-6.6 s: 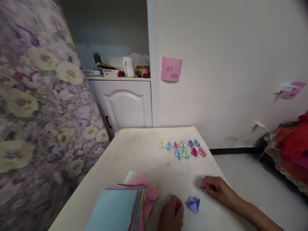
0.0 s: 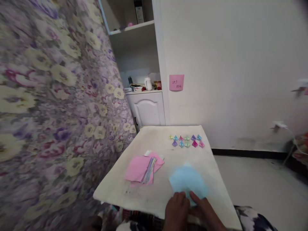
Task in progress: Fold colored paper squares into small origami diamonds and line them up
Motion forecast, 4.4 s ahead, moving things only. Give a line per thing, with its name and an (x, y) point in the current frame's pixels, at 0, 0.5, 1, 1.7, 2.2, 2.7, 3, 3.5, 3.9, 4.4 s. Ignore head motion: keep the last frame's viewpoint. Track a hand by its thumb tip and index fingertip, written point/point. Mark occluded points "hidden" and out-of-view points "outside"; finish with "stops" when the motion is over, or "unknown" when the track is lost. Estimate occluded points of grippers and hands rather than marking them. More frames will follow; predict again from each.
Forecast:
light blue paper square: (188, 183) (196, 175) (195, 148) (190, 156) (187, 155) (188, 154) (189, 156) (186, 154) (185, 151) (188, 161)
left hand: (183, 203)/(188, 203) (175, 185)/(172, 177) (182, 148)/(183, 146) (184, 154)/(183, 153) (184, 154)/(183, 151) (180, 151)/(171, 145) (183, 155)/(181, 151) (183, 157)/(181, 153) (181, 156)/(182, 156) (181, 155)/(179, 153)
right hand: (193, 192)/(189, 193) (203, 176)/(197, 166) (199, 147)/(195, 143) (195, 152)/(191, 151) (194, 152)/(190, 149) unknown

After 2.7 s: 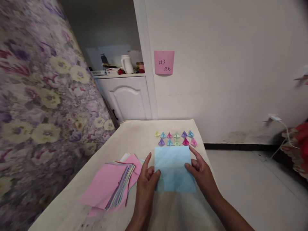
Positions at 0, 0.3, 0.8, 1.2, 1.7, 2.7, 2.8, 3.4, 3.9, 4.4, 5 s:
light blue paper square: (174, 169) (175, 173) (172, 169) (170, 164) (174, 180) (177, 186) (176, 183) (178, 188) (180, 198) (173, 193) (166, 191)
left hand: (161, 168)/(151, 154) (166, 173)/(164, 164) (166, 175)/(164, 167) (164, 173)/(165, 173) (163, 171)/(162, 166) (174, 182)/(174, 185) (171, 177)/(172, 180) (172, 192)/(169, 192) (183, 229)/(190, 225) (176, 200)/(179, 203) (173, 198)/(172, 198)

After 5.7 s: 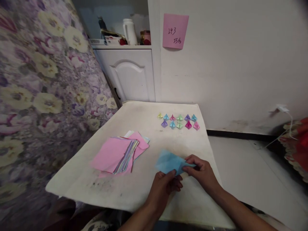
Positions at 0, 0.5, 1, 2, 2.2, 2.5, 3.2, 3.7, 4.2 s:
light blue paper square: (171, 163) (172, 163) (173, 166) (177, 174) (177, 173) (176, 166) (175, 167) (174, 169) (173, 172)
left hand: (176, 170)/(179, 176) (180, 173)/(181, 183) (176, 172)/(178, 178) (170, 166)/(172, 168) (170, 165)/(172, 165) (165, 162)/(166, 154) (156, 164)/(161, 164) (170, 167)/(170, 165) (170, 166)/(171, 168)
right hand: (184, 168)/(186, 170) (183, 168)/(183, 163) (181, 170)/(185, 172) (181, 176)/(184, 177) (182, 175)/(185, 176) (183, 169)/(187, 171) (184, 170)/(188, 171) (177, 170)/(180, 173) (178, 175)/(178, 172)

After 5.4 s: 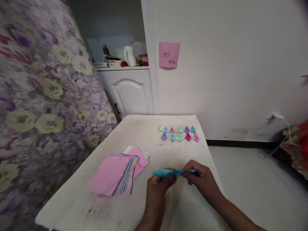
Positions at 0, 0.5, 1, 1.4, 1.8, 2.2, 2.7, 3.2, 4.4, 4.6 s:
light blue paper square: (171, 173) (179, 171) (185, 173) (189, 176) (190, 177) (192, 179) (191, 178) (191, 179) (192, 181) (192, 181)
left hand: (173, 175)/(174, 171) (185, 178)/(186, 177) (185, 174)/(185, 172) (188, 178)/(188, 176) (190, 180)/(190, 178) stops
right hand: (182, 173)/(185, 176) (183, 173)/(184, 174) (193, 164)/(192, 166) (194, 172)/(193, 171) (195, 172)/(194, 172) (195, 175)/(197, 176) (196, 176)/(195, 176) (196, 175)/(197, 175) (193, 174)/(194, 175) (191, 175)/(193, 176)

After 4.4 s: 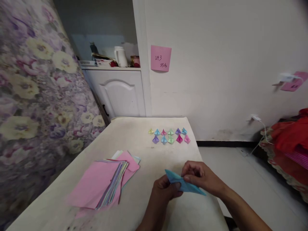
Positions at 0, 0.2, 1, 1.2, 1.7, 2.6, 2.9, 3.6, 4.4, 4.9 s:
light blue paper square: (183, 184) (184, 185) (185, 186) (185, 186) (184, 184) (175, 176) (175, 182) (175, 200) (175, 206) (180, 210)
left hand: (182, 184)/(181, 182) (182, 183)/(182, 181) (182, 182)/(183, 182) (182, 182)/(183, 181) (180, 179)/(182, 179) (175, 177)/(177, 173) (171, 187)/(177, 184) (176, 201)/(174, 192) (175, 203)/(177, 206) (177, 217)/(181, 218)
right hand: (184, 178)/(185, 179) (182, 179)/(184, 179) (184, 177)/(186, 180) (184, 176)/(186, 179) (186, 178)/(186, 179) (180, 182)/(182, 182) (183, 186)/(184, 189) (182, 207)/(182, 200) (184, 208)/(180, 203) (189, 213)/(184, 210)

